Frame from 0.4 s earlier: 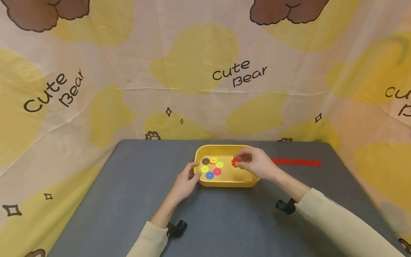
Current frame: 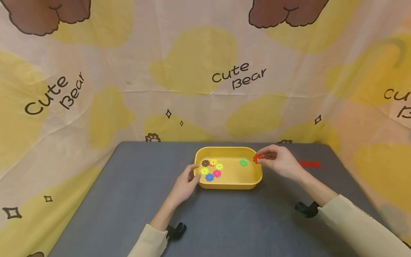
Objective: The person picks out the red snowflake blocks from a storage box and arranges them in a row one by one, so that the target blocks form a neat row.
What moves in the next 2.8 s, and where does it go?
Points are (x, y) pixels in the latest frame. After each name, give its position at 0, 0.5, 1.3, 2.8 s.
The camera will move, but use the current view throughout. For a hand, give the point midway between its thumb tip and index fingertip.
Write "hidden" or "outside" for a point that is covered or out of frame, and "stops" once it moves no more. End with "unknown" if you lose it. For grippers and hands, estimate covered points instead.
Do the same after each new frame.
red snowflake block: (257, 158) (289, 153) (321, 147) (324, 165)
right hand: (255, 159) (288, 152) (319, 147) (325, 164)

